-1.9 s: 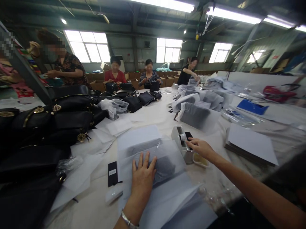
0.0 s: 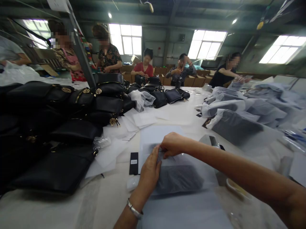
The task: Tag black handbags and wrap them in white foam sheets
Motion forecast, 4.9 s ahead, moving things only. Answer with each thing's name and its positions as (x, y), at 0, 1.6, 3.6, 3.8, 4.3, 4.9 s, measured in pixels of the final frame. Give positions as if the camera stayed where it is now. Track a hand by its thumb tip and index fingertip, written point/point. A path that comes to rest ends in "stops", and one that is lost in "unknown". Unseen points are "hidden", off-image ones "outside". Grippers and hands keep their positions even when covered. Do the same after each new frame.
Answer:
foam-wrapped black handbag: (178, 174) (175, 156) hidden hidden hidden (249, 123)
black handbag with gold charm: (106, 107) (106, 107) (106, 107) (106, 107) (111, 104) (169, 134)
left hand: (158, 161)/(158, 146) (160, 147)/(148, 134) (147, 140)/(146, 135) (118, 122)/(115, 120) (106, 108)/(107, 110) (155, 137)/(151, 130)

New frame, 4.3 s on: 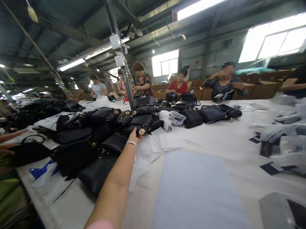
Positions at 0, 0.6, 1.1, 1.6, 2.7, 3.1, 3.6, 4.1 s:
black handbag with gold charm: (142, 123) (190, 175) outside outside outside outside outside outside
small white foam sheet: hidden hidden hidden hidden (128, 182) hidden outside outside
left hand: (136, 128)/(137, 129) (165, 176)/(164, 166) outside/(154, 207) outside (115, 187)/(121, 176) outside outside outside

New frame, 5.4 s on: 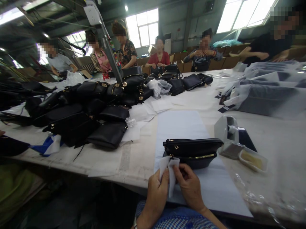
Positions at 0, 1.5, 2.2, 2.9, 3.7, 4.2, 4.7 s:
piece of clear tape: hidden hidden hidden (236, 153) (232, 164) (181, 179) (175, 168)
left hand: (168, 169)/(172, 177) (166, 170)/(167, 159) (173, 168)/(171, 170) stops
right hand: (173, 167)/(173, 170) (172, 163)/(174, 175) (240, 136)/(240, 137) (239, 154)/(234, 155) (234, 165)/(232, 164) (186, 184)/(182, 183) (177, 168)/(173, 171)

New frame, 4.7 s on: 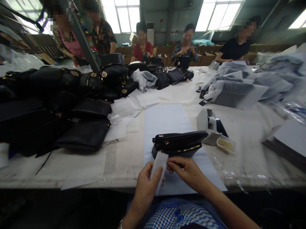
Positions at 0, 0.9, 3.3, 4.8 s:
piece of clear tape: hidden hidden (212, 142) (168, 177)
left hand: (162, 167)/(163, 166) (164, 168)/(164, 169) (164, 176)/(161, 177) (165, 183)/(159, 172)
right hand: (168, 163)/(165, 166) (165, 164)/(163, 170) (213, 141)/(212, 143) (167, 177)/(160, 172)

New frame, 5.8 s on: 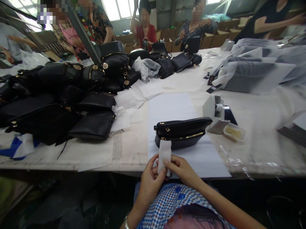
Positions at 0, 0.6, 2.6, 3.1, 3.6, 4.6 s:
black handbag with gold charm: (183, 132) (182, 132) (166, 129) stops
small white foam sheet: (165, 156) (165, 156) hidden hidden hidden (167, 167)
black hang tag: hidden hidden hidden hidden (100, 164) (188, 156)
left hand: (168, 167)/(158, 155) (167, 166)/(157, 155) (69, 132)/(71, 128) (55, 141)/(54, 142) (107, 146)/(111, 149) (156, 132)/(152, 126)

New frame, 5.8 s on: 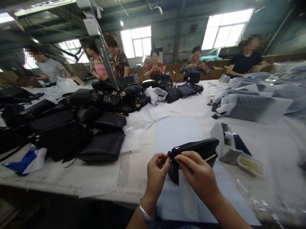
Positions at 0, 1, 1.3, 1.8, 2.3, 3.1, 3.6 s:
left hand: (171, 158)/(168, 157) (171, 158)/(172, 157) (165, 156)/(167, 157) (159, 159)/(161, 159) (168, 160)/(167, 158) (169, 159)/(169, 159) (166, 159)/(167, 159)
right hand: (180, 161)/(176, 158) (174, 162)/(171, 159) (176, 165)/(172, 157) (173, 163)/(170, 157) stops

